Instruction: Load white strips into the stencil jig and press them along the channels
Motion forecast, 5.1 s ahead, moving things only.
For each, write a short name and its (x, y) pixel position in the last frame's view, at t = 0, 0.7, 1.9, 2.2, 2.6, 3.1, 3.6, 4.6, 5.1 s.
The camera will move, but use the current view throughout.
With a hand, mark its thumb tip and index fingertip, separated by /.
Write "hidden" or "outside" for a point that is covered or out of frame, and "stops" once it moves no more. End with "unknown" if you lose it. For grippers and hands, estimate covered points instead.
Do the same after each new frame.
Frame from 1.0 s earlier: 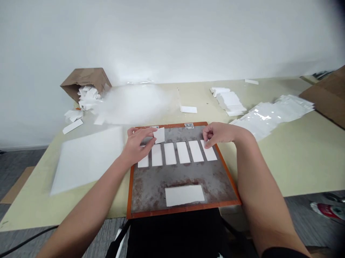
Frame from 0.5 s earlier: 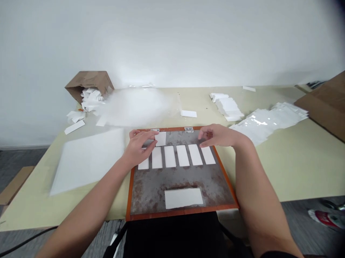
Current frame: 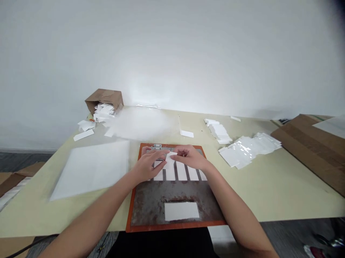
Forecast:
hinged metal stencil plate: (176, 183) (174, 184) (189, 128) (177, 120) (174, 125) (170, 124) stops
white paper strip: (169, 158) (191, 141) hidden hidden hidden hidden hidden hidden hidden
left hand: (164, 161)/(169, 152) (154, 150)/(155, 141) (133, 134)/(140, 133) (142, 139)/(142, 132) (146, 143)/(145, 133) (137, 139)/(131, 120) (138, 147)/(142, 142) (141, 158)/(148, 158) (141, 159)/(148, 160)
right hand: (171, 156)/(176, 160) (186, 222)/(179, 203) (193, 103)/(199, 109) (178, 89)/(186, 100) (172, 102)/(177, 105) (131, 116)/(130, 117) (153, 163)/(153, 155) (158, 180)/(158, 163) (157, 179)/(158, 163)

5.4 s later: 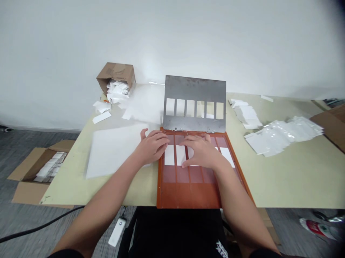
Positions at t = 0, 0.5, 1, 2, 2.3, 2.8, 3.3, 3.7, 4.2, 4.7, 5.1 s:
left hand: (164, 144)/(170, 146) (162, 145)/(170, 147) (161, 154)/(164, 160) (170, 164)/(165, 159) (170, 164)/(165, 159) (168, 164)/(170, 153) (184, 184)/(175, 164) (186, 186)/(176, 164) (187, 185)/(176, 163) stops
right hand: (181, 164)/(179, 147) (178, 168)/(175, 149) (172, 181)/(176, 164) (171, 156)/(172, 157) (171, 153)/(171, 156) (172, 153)/(174, 156) (173, 152)/(173, 156) (173, 151)/(173, 157) (175, 146)/(169, 139) (172, 146)/(169, 145) (172, 152)/(171, 159)

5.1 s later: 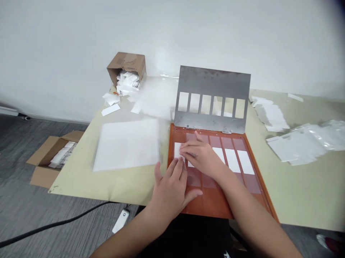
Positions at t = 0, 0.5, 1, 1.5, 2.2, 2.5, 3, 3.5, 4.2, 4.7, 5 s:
white strip with clear film: (178, 151) (180, 153) (181, 155) (181, 154) (178, 152) (177, 152) (177, 152) (177, 152) (240, 141) (285, 147) (281, 149)
left hand: (202, 191)/(188, 165) (202, 188)/(186, 167) (202, 190)/(186, 167) (202, 196)/(185, 168) (203, 190)/(185, 164) (201, 186)/(187, 164) (200, 185)/(187, 164) (197, 184)/(186, 164) (200, 191)/(187, 167) (204, 194)/(192, 169) (204, 200)/(195, 178)
right hand: (183, 152)/(181, 159) (184, 152)/(180, 157) (183, 151)/(179, 156) (184, 153)/(179, 159) (186, 153)/(184, 154) (182, 152)/(179, 154) (192, 151)/(185, 161) (184, 146)/(181, 146) (254, 134)/(240, 128) (291, 138)/(290, 131) (226, 155)/(219, 153)

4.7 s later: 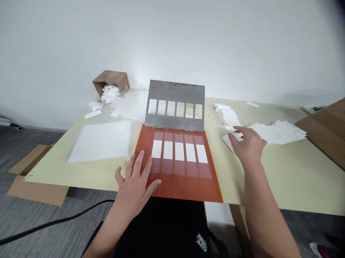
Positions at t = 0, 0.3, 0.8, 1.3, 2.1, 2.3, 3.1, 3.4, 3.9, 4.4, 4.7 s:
left hand: (156, 177)/(151, 159) (155, 182)/(152, 166) (159, 189)/(155, 174) (160, 188)/(157, 175) (160, 188)/(157, 176) (160, 187)/(156, 176) (160, 180)/(157, 163) (160, 173)/(157, 157) (160, 169)/(158, 153) (160, 168)/(158, 153) (168, 175)/(160, 157)
right hand: (230, 133)/(232, 128) (174, 145)/(171, 145) (158, 151)/(159, 147) (155, 157)/(158, 145) (155, 156)/(158, 147) (155, 156)/(158, 147) (157, 152)/(158, 149) (157, 158)/(158, 148) (158, 150)/(160, 151) (159, 146)/(161, 149) (159, 145)/(161, 149)

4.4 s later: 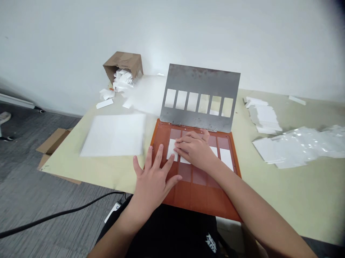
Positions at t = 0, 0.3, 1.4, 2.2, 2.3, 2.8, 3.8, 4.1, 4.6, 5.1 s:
left hand: (178, 173)/(174, 155) (188, 184)/(178, 160) (191, 184)/(179, 158) (191, 185)/(177, 158) (191, 186)/(178, 159) (192, 185)/(178, 158) (193, 184)/(178, 161) (194, 183)/(178, 161) (191, 182)/(178, 160) (191, 183)/(178, 161)
right hand: (176, 146)/(177, 149) (176, 144)/(177, 149) (176, 145)/(176, 148) (176, 145)/(176, 146) (177, 142)/(175, 137) (178, 143)/(172, 133) (177, 148)/(173, 152) (178, 148)/(173, 151) (179, 147)/(173, 151) (184, 149)/(170, 147)

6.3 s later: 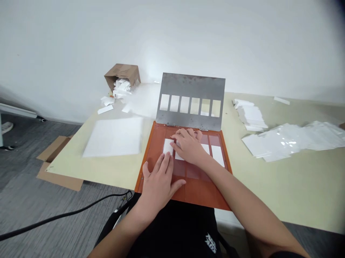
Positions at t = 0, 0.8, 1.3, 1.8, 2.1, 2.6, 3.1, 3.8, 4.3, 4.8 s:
white strip with clear film: (168, 148) (174, 143) (254, 146) stops
left hand: (182, 178)/(174, 156) (181, 177)/(176, 159) (183, 178)/(179, 165) (185, 185)/(184, 175) (188, 189)/(184, 177) (190, 191)/(184, 177) (190, 192)/(184, 177) (190, 192)/(184, 177) (191, 191)/(185, 176) (192, 184)/(184, 163)
right hand: (173, 142)/(172, 139) (176, 141)/(177, 137) (252, 145)/(254, 139) (196, 144)/(193, 142) (184, 149)/(184, 149) (180, 154)/(184, 152) (180, 158)/(184, 152) (180, 157)/(181, 147) (179, 157)/(182, 150) (185, 151)/(182, 152)

